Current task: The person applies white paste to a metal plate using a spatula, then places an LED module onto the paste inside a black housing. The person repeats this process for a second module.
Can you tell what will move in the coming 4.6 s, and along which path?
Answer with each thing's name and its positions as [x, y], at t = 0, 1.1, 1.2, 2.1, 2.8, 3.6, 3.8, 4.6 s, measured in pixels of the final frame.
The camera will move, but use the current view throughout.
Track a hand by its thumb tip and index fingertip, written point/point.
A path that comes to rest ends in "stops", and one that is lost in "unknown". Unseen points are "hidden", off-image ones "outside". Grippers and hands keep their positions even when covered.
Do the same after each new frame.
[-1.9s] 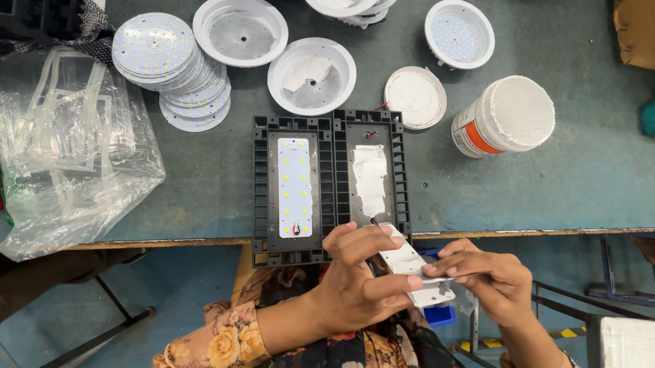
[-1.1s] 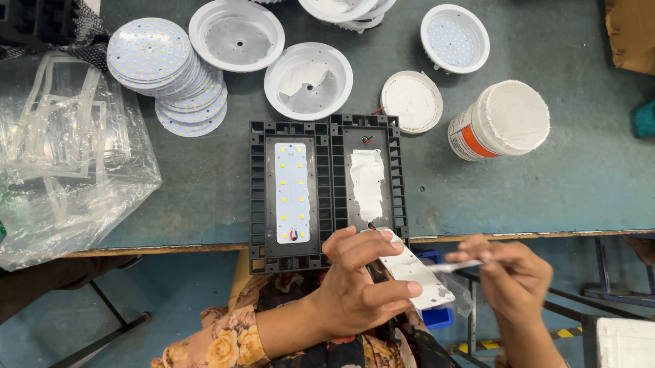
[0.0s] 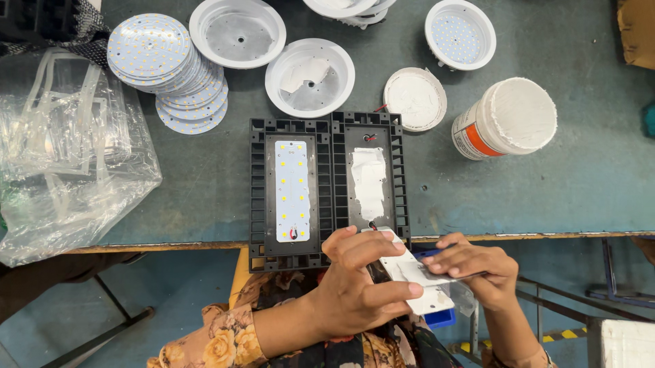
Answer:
flat metal spatula blade: [448, 276] [437, 267] [439, 250] [453, 266] [483, 334] [461, 264] [468, 276] [442, 237]
right hand: [460, 273]/[455, 275] [463, 261]/[456, 263] [459, 251]/[453, 247] [474, 261]/[469, 258] [525, 321]/[516, 321] [477, 263]/[471, 255] [487, 272]/[479, 264] [458, 237]/[457, 232]

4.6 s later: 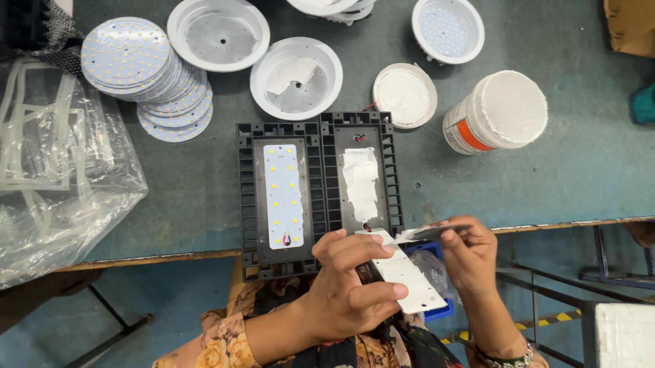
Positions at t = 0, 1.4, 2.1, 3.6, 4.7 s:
flat metal spatula blade: [432, 232] [419, 238] [422, 231] [411, 254] [414, 242]
right hand: [448, 232]/[447, 226] [433, 236]/[430, 234] [431, 233]/[427, 229] [420, 251]/[410, 251] [419, 239]/[413, 239]

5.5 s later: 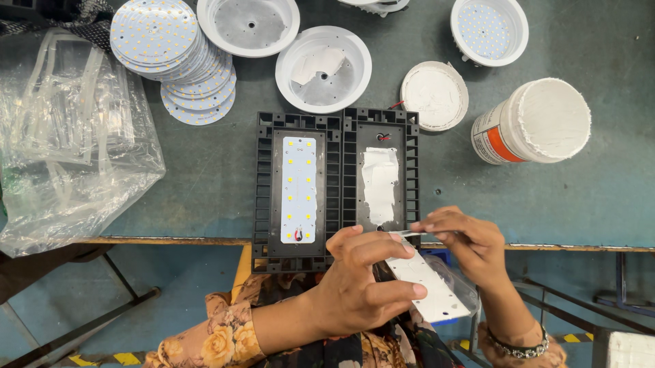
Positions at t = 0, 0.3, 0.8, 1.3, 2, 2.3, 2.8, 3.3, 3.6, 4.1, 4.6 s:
flat metal spatula blade: [428, 233] [427, 237] [434, 246] [429, 231] [446, 237] [440, 246] [454, 272] [439, 225] [425, 227] [426, 227] [423, 236]
right hand: [438, 233]/[431, 227] [428, 241]/[420, 234] [441, 250]/[433, 247] [442, 232]/[434, 223] [462, 239]/[453, 230] [449, 250]/[442, 242] [471, 275]/[462, 267] [456, 227]/[451, 219] [437, 228]/[431, 223] [440, 228]/[434, 224] [437, 239]/[431, 235]

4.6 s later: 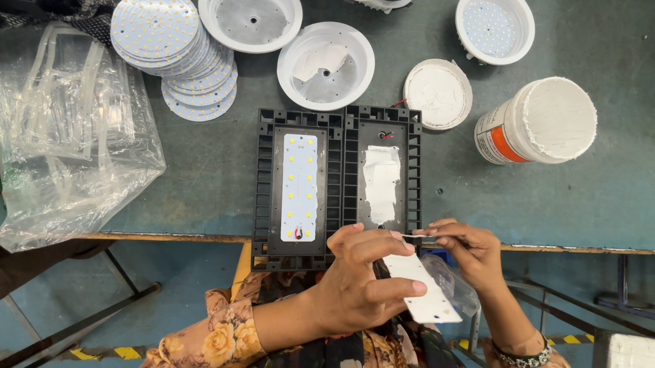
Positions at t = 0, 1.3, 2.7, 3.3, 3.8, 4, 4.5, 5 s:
rectangular white LED module: [417, 279] [412, 279] [414, 283] [416, 284] [420, 210] [411, 193] [412, 203] [406, 202]
flat metal spatula blade: [428, 236] [422, 242] [419, 258] [463, 249] [500, 263] [511, 275] [518, 287] [519, 296]
left hand: [420, 299]/[416, 288] [419, 298]/[416, 288] [416, 299]/[414, 288] [416, 302]/[417, 297] [427, 203]/[433, 171] [423, 183]/[438, 144] [410, 212]/[436, 147] [399, 222]/[429, 159]
right hand: [442, 239]/[435, 235] [423, 246]/[413, 236] [437, 259]/[427, 254] [489, 254]/[484, 243] [517, 273]/[517, 265] [528, 286]/[528, 275] [535, 300]/[532, 289] [538, 310]/[537, 297]

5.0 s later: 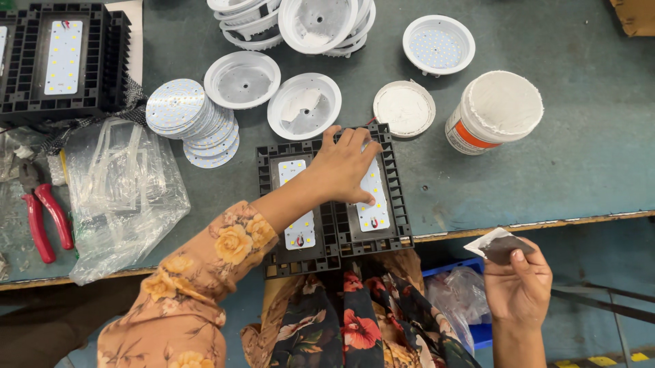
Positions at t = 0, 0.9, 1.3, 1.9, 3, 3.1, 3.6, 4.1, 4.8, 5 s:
rectangular white LED module: [369, 187] [377, 190] [378, 181] [393, 182] [388, 189] [392, 192] [377, 193] stops
flat metal spatula blade: [498, 246] [499, 271] [488, 288] [488, 299] [495, 278] [490, 276] [508, 281] [503, 273] [498, 270] [495, 266]
left hand: [370, 205]/[376, 148] [384, 224]/[395, 224] [384, 221]/[387, 219] [384, 216]/[392, 220] [346, 193]/[381, 165] [338, 189]/[372, 158] [366, 177]/[387, 156] [365, 199]/[371, 179] [367, 177]/[367, 153] [360, 158]/[359, 135]
right hand: [519, 254]/[514, 242] [522, 281]/[518, 269] [509, 301]/[506, 289] [509, 315]/[508, 301] [513, 289]/[511, 278] [508, 284]/[506, 274] [526, 293]/[521, 281] [521, 284]/[518, 274] [516, 279]/[513, 268] [515, 276]/[511, 264]

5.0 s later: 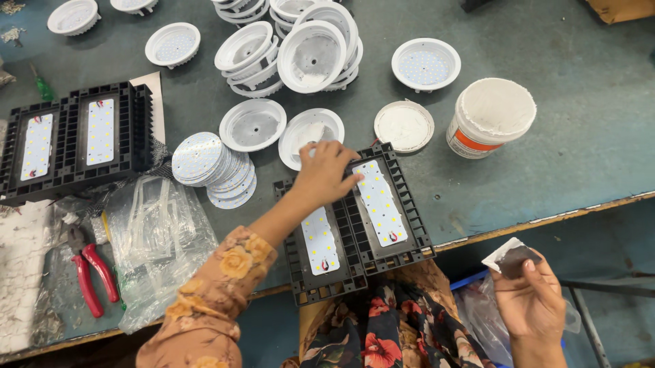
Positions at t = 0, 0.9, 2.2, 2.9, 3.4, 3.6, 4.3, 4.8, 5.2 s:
rectangular white LED module: [381, 203] [378, 204] [369, 207] [359, 207] [366, 214] [365, 215] [364, 216] [369, 208] [371, 208]
flat metal spatula blade: [511, 259] [508, 255] [427, 152] [405, 158] stops
left hand: [361, 176]/[357, 156] [365, 191]/[357, 165] [349, 206]/[346, 170] [348, 206]/[347, 171] [333, 183]/[333, 159] [347, 190]/[348, 172] [367, 177]/[359, 175] [358, 181]/[354, 169] [355, 176]/[353, 171]
right hand: [531, 265]/[524, 254] [526, 259]/[520, 249] [440, 167]/[434, 154] [345, 224]/[377, 174] [350, 221]/[379, 183] [349, 219]/[378, 182] [350, 220]/[376, 184] [353, 208]/[386, 171] [354, 208]/[385, 173]

